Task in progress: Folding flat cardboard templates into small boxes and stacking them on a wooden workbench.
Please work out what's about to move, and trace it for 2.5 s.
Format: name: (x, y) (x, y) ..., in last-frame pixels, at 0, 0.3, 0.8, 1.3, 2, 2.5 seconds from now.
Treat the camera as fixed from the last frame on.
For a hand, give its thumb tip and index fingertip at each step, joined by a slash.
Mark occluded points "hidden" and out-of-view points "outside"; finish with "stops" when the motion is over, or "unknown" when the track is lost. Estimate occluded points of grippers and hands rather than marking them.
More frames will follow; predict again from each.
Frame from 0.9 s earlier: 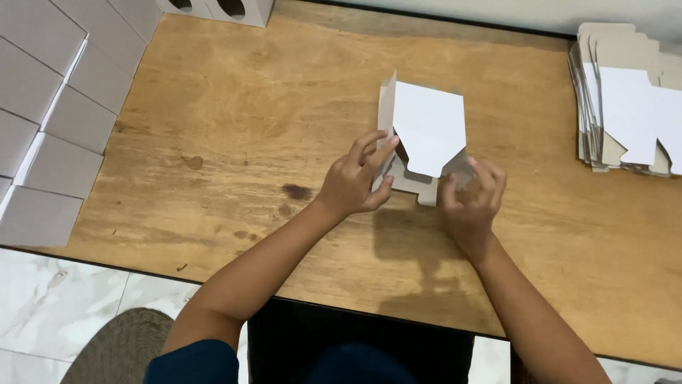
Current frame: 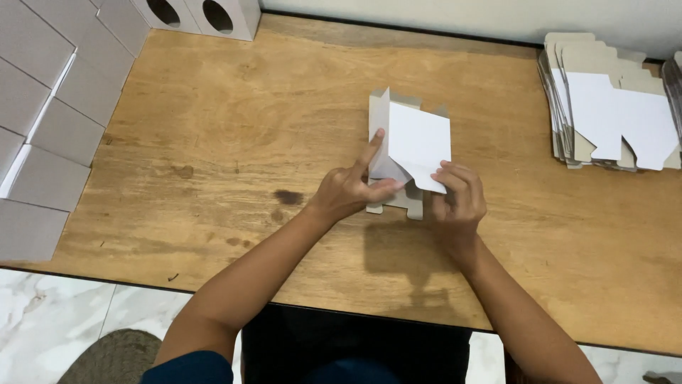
white cardboard box template: (411, 149) (403, 153) (391, 158) (395, 162) (409, 168) (410, 165)
left hand: (393, 181)/(408, 185) (377, 173)/(364, 158) (361, 162)/(356, 132) (370, 171)/(367, 142) (388, 180)/(362, 179) (369, 177)/(362, 180)
right hand: (435, 172)/(433, 177) (415, 187)/(414, 190) (421, 212)/(420, 179) (406, 199)/(421, 172) (437, 179)/(447, 160) (428, 181)/(452, 157)

